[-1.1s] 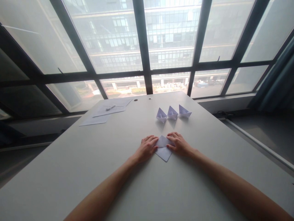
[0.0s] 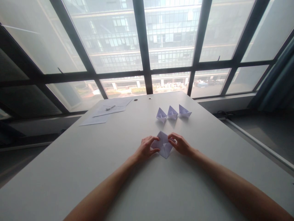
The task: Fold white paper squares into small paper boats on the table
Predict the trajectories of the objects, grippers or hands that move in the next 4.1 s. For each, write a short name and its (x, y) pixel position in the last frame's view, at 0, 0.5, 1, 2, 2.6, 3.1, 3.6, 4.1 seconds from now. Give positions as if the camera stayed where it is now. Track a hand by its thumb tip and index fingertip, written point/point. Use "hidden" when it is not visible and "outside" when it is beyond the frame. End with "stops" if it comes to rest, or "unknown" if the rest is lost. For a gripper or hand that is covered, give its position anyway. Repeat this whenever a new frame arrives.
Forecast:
left hand: (159, 149)/(159, 141) (157, 146)/(158, 138) (158, 145)/(158, 136) (159, 149)/(165, 145) (161, 150)/(166, 150) (161, 149)/(165, 150) (161, 150)/(165, 150) (160, 151)/(160, 150)
right hand: (169, 141)/(168, 141) (170, 142)/(166, 135) (169, 139)/(167, 135) (171, 145)/(168, 146) (165, 146)/(165, 148) (165, 146)/(166, 149) (169, 144)/(170, 147) (166, 151)/(166, 147)

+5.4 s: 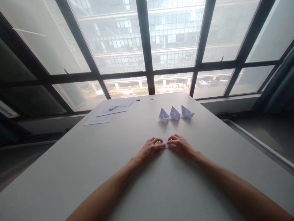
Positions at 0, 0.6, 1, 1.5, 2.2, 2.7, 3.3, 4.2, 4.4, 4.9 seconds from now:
left hand: (162, 149)/(167, 146) (161, 147)/(163, 147) (161, 147)/(164, 147) (160, 146)/(165, 147) (160, 146)/(165, 147) (161, 146)/(165, 144) (161, 148)/(165, 143) (161, 148)/(163, 143) stops
right hand: (170, 146)/(166, 145) (170, 146)/(168, 147) (170, 145)/(167, 146) (172, 145)/(164, 140) (171, 145)/(166, 137) (171, 145)/(164, 144) (170, 147)/(164, 145) (169, 147)/(165, 143) (169, 147)/(165, 143) (169, 145)/(165, 137)

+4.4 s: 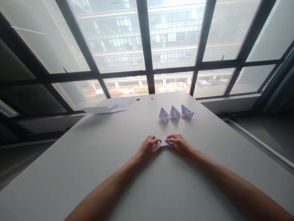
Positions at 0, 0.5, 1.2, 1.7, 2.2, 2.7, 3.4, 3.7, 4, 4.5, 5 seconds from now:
left hand: (161, 147)/(162, 142) (161, 144)/(162, 141) (159, 143)/(161, 138) (159, 144)/(161, 134) (158, 145)/(162, 139) (157, 145)/(162, 144) (162, 149)/(166, 149) stops
right hand: (169, 146)/(165, 142) (169, 144)/(165, 136) (170, 142)/(168, 131) (171, 141)/(168, 134) (170, 142)/(164, 138) (169, 148)/(164, 146) (168, 148)/(166, 147) stops

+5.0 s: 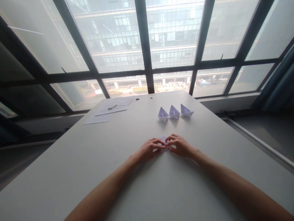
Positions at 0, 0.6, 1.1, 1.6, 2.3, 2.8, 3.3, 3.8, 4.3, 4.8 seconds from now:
left hand: (162, 150)/(168, 149) (160, 150)/(166, 149) (160, 150)/(167, 145) (160, 149)/(166, 145) (160, 150)/(165, 146) (164, 150)/(167, 142) (162, 150)/(165, 142) (162, 150)/(165, 140) (162, 144)/(163, 143) (163, 144)/(160, 141)
right hand: (168, 147)/(165, 148) (167, 150)/(163, 144) (167, 149)/(164, 144) (167, 148)/(164, 142) (167, 148)/(164, 141) (167, 150)/(164, 141) (166, 150)/(164, 140) (167, 151)/(163, 141) stops

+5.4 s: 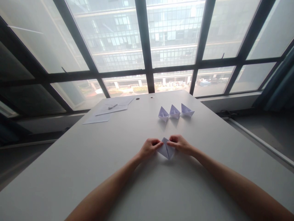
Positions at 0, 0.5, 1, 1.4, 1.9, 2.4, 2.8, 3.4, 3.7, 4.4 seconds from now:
folded white paper boat: (166, 149) (166, 148) (166, 146) (165, 141) (163, 138) (161, 134) (161, 134) (160, 135) (159, 137) (167, 144)
left hand: (164, 143)/(161, 149) (164, 142)/(161, 148) (162, 140)/(159, 147) (159, 137)/(158, 143) (155, 134)/(154, 135) (148, 131)/(147, 132) (147, 131)/(146, 132) (156, 139)/(154, 129) (154, 135)/(155, 133) (163, 141)/(163, 144)
right hand: (166, 143)/(170, 146) (167, 142)/(171, 145) (168, 140)/(172, 143) (170, 137)/(172, 140) (172, 136)/(171, 136) (172, 136)/(172, 136) (173, 135)/(173, 136) (172, 136)/(174, 137) (171, 140)/(170, 136) (168, 141)/(170, 146)

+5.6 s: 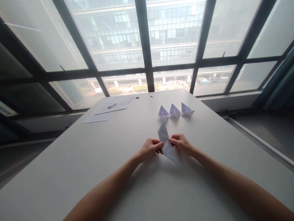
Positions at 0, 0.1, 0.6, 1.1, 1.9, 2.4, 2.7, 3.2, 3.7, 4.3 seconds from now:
left hand: (165, 143)/(164, 150) (164, 142)/(164, 150) (165, 142)/(164, 150) (162, 139)/(162, 146) (162, 137)/(163, 141) (165, 141)/(164, 146) (165, 143)/(163, 141) (167, 144)/(165, 139) (165, 143)/(166, 139) (164, 144)/(164, 147)
right hand: (168, 140)/(173, 146) (168, 140)/(172, 145) (170, 138)/(173, 144) (168, 144)/(172, 149) (168, 141)/(172, 146) (167, 141)/(172, 146) (168, 137)/(172, 143) (168, 138)/(171, 143) (166, 142)/(167, 142) (169, 141)/(173, 141)

